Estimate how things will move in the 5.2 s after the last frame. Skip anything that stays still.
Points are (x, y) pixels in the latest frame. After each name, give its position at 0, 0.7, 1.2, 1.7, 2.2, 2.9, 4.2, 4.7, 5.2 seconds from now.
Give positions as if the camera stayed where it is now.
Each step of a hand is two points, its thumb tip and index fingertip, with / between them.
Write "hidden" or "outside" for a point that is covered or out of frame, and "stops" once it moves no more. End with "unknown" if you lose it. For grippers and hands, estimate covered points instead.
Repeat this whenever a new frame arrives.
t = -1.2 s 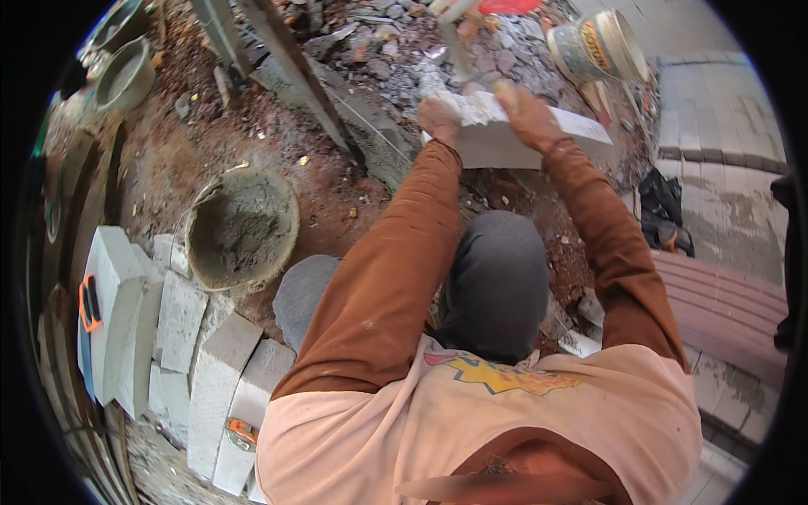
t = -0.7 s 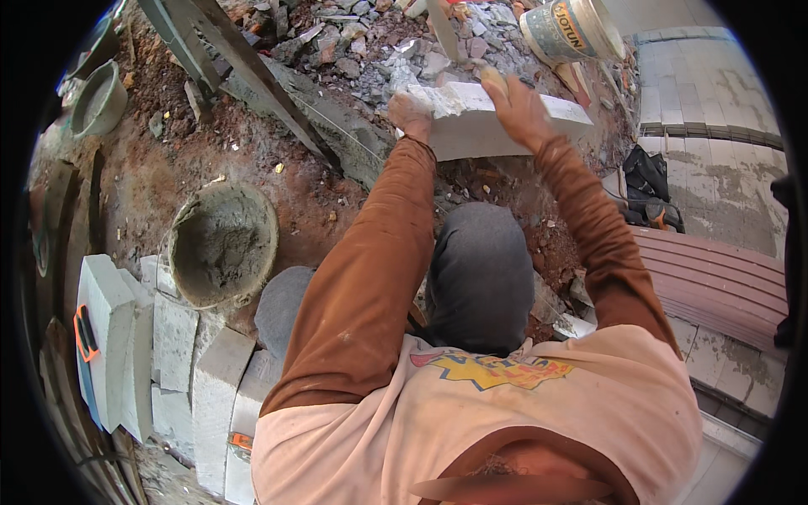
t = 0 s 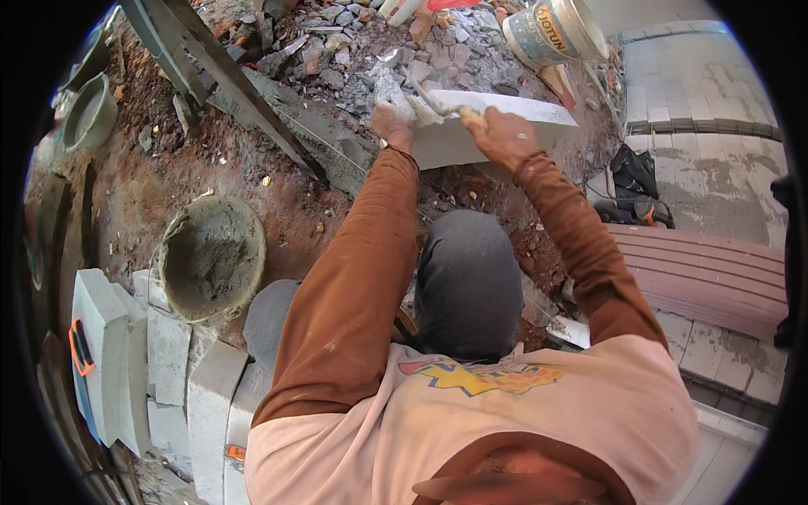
metal trowel with wooden handle: (438, 107) (445, 113) (460, 74) (462, 86) (438, 81) (428, 100) (436, 113) (435, 108) (431, 105)
left hand: (397, 100)/(390, 103) (387, 102)/(383, 103) (376, 99)/(374, 99) (375, 97)/(379, 98) (369, 97)/(377, 97) (372, 94)/(376, 97) (369, 99)/(374, 99) (371, 98)/(374, 101) (375, 98)/(380, 98)
right hand: (466, 120)/(488, 119) (465, 126)/(486, 129) (472, 113)/(466, 134) (475, 124)/(460, 140) (460, 106)/(460, 131) (448, 104)/(462, 134) (471, 121)/(464, 151) (459, 119)/(459, 150) (460, 118)/(459, 147)

